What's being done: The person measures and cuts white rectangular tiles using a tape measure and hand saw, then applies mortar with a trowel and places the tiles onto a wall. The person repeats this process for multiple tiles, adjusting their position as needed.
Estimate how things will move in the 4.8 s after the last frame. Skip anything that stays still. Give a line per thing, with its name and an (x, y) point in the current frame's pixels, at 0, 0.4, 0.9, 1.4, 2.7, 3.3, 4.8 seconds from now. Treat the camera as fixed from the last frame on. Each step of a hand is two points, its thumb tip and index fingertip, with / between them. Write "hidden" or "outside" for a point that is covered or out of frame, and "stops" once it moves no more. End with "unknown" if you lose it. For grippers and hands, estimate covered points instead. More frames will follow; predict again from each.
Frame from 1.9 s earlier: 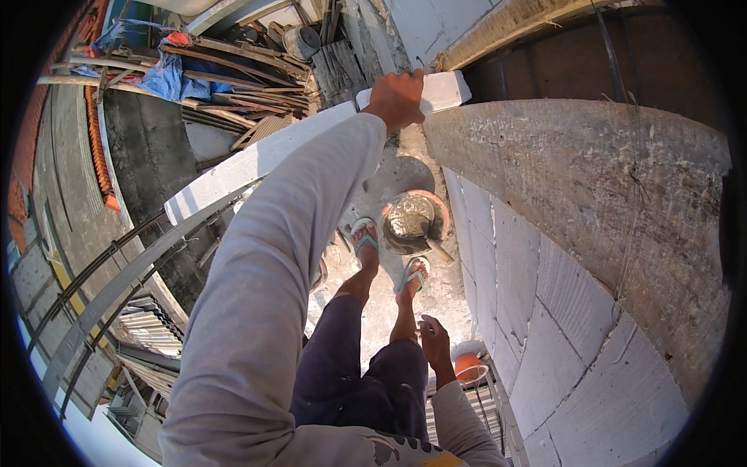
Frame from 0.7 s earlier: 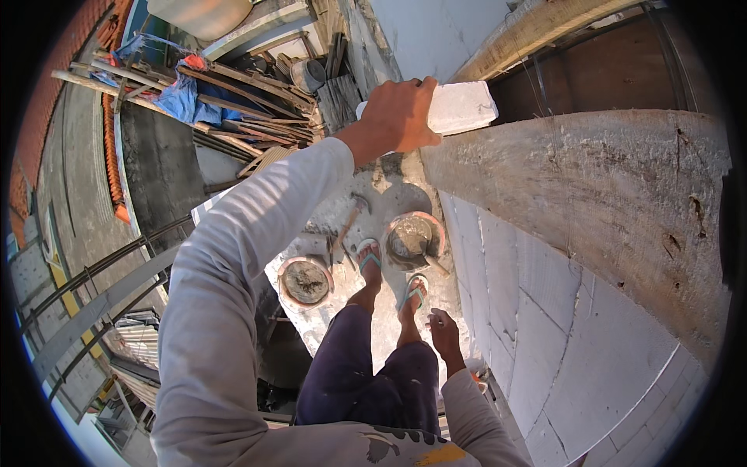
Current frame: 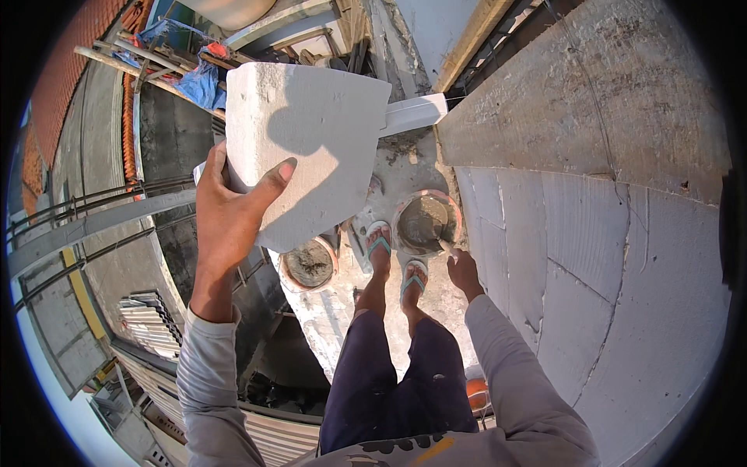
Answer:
short white cut block: (306, 146) (335, 279) (363, 277) (408, 281) (383, 245) (381, 253) hidden
mortar trowel: (442, 241) (438, 234) (446, 249) (445, 270) (471, 318) (487, 264) (492, 244)
left hand: (293, 163)/(259, 142) (306, 295)/(316, 285) (330, 295)/(345, 282) (380, 282)/(400, 277) (346, 251)/(367, 242) (347, 264)/(370, 255) unknown
right hand: (449, 258)/(453, 250) (439, 248)/(446, 239) (454, 281)/(455, 274) (447, 284)/(454, 277) (499, 346)/(500, 331) (476, 302)/(485, 283) (470, 289)/(477, 272)

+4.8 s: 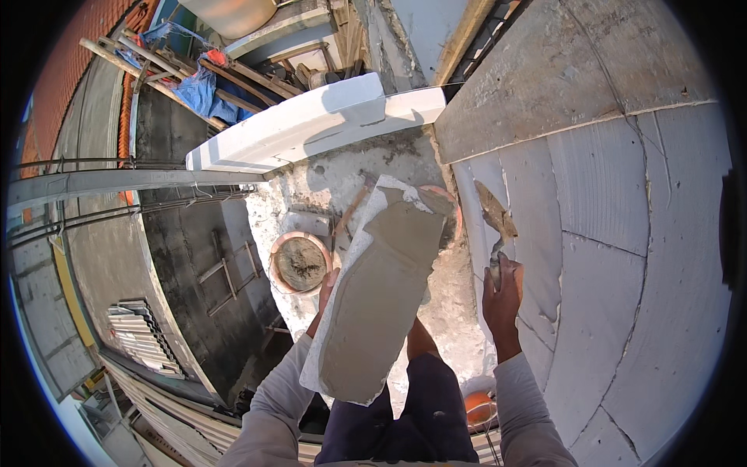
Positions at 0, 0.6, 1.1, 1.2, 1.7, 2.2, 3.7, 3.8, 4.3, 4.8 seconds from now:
short white cut block: hidden hidden hidden hidden hidden (355, 253) (338, 317) (336, 317) (326, 317) (327, 315)
mortar trowel: (498, 224) (461, 241) (427, 220) (443, 231) (425, 251) (432, 312) (382, 121) (382, 135) (389, 137) (387, 145)
right hand: (477, 278)/(484, 258) (475, 296)/(479, 275) (464, 261)/(463, 240) (472, 259)/(471, 241) (463, 307)/(461, 283) (459, 351)/(463, 331) (377, 160)/(385, 153) (374, 173)/(383, 165) (393, 170)/(396, 161) (376, 174)/(387, 167)

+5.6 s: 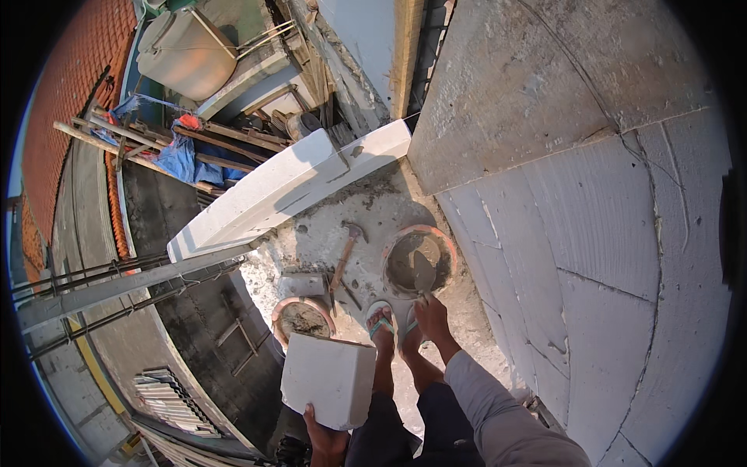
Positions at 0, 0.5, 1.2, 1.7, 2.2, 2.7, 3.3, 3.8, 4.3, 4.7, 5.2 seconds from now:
short white cut block: (328, 381) (256, 327) (367, 81) (388, 91) (396, 95) (399, 89) (406, 93) (404, 103) (404, 113) (402, 119) (398, 121)
left hand: (309, 405)/(325, 388) (243, 375)/(209, 334) (341, 101)/(339, 46) (366, 104)/(366, 59) (379, 115)/(369, 63) (379, 107)/(369, 58) (390, 108)/(378, 67) (393, 120)/(381, 82) (401, 135)/(386, 94) (399, 140)/(387, 101) (394, 142)/(387, 101)
right hand: (413, 301)/(418, 296) (454, 342)/(461, 322) (439, 392)/(444, 379) (416, 391)/(421, 381) (417, 387)/(422, 378) (412, 388)/(418, 379) (415, 383)/(420, 375) (423, 383)/(428, 375) (426, 382)/(430, 376) stops

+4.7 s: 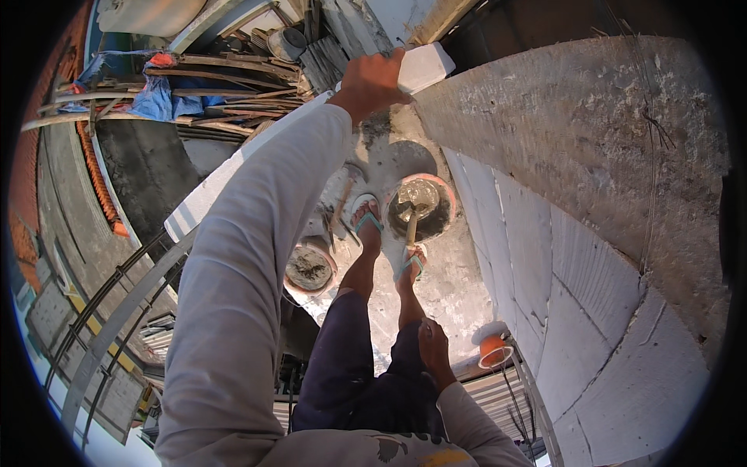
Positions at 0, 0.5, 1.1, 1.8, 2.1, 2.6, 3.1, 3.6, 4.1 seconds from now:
short white cut block: (411, 71) (405, 72) (356, 118) (379, 81) (395, 109) (399, 115) stops
left hand: (409, 102)/(397, 56) (402, 102)/(397, 55) (385, 96)/(387, 48) (351, 110)/(367, 55) (338, 156)/(343, 86) (332, 279)/(314, 229) (354, 316)/(332, 270) (380, 347)/(362, 310) (357, 349)/(337, 320)
right hand: (422, 326)/(426, 319) (420, 323)/(424, 316) (425, 339)/(429, 330) (457, 344)/(462, 337) (456, 344)/(455, 337) outside/(595, 463) unknown

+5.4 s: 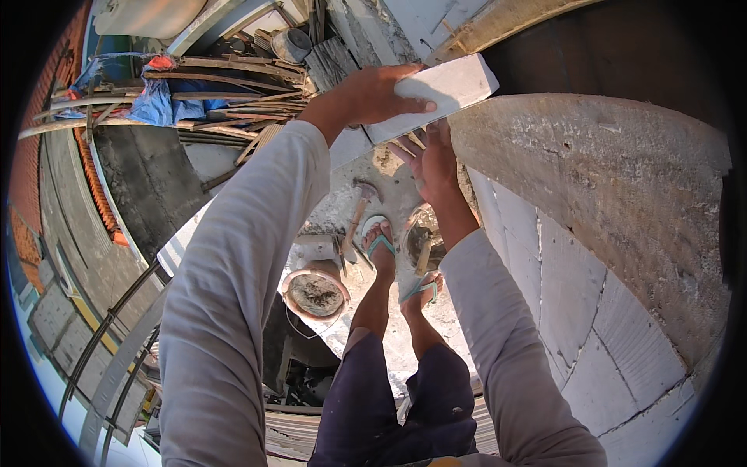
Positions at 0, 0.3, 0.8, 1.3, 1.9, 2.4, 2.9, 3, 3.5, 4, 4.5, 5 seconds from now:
short white cut block: (430, 96) (433, 96) (437, 96) (436, 93) (437, 95) (423, 96) (431, 100) (437, 97) (401, 98) stops
left hand: (431, 111)/(416, 71) (433, 112)/(419, 72) (432, 115)/(416, 70) (428, 113)/(421, 67) (432, 117)/(423, 70) (419, 126)/(419, 71) (420, 131)/(421, 78) (415, 130)/(416, 78) (380, 144)/(356, 82) (341, 319)/(328, 294) (367, 358)/(363, 341) (404, 361)/(400, 343)
right hand: (431, 122)/(433, 109) (432, 121)/(437, 107) (432, 120)/(436, 108) (423, 134)/(418, 126) (414, 141)/(408, 137) (444, 46)/(448, 79) (455, 62)/(459, 95) (471, 95)/(471, 128) (473, 368)/(474, 365) (488, 398)/(486, 388) (499, 393)/(498, 385) (482, 408)/(481, 395)

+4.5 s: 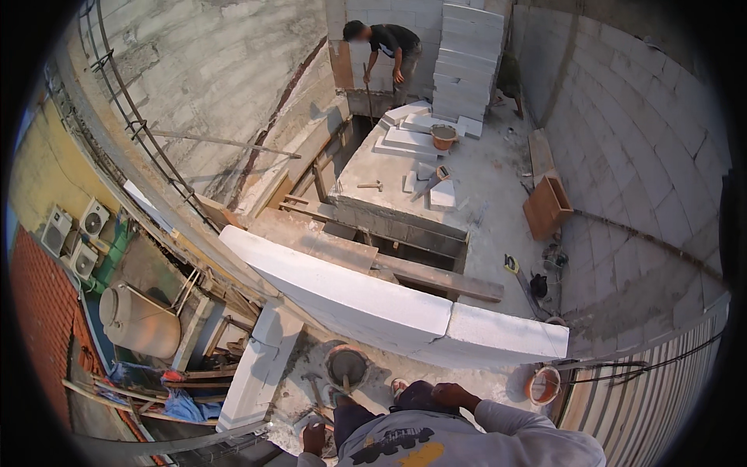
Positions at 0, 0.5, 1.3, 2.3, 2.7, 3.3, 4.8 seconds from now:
left hand: (323, 426)/(320, 422) (325, 408)/(325, 405) (404, 398)/(400, 396) (498, 311)/(491, 307) (511, 241)/(503, 246) (519, 207)/(513, 210) (479, 135)/(475, 140)
right hand: (432, 398)/(434, 396) (444, 416)/(442, 412) (529, 411)/(532, 414) (585, 250)/(584, 253) (574, 226)/(573, 230) (546, 148)/(546, 151) (496, 107)/(494, 110)

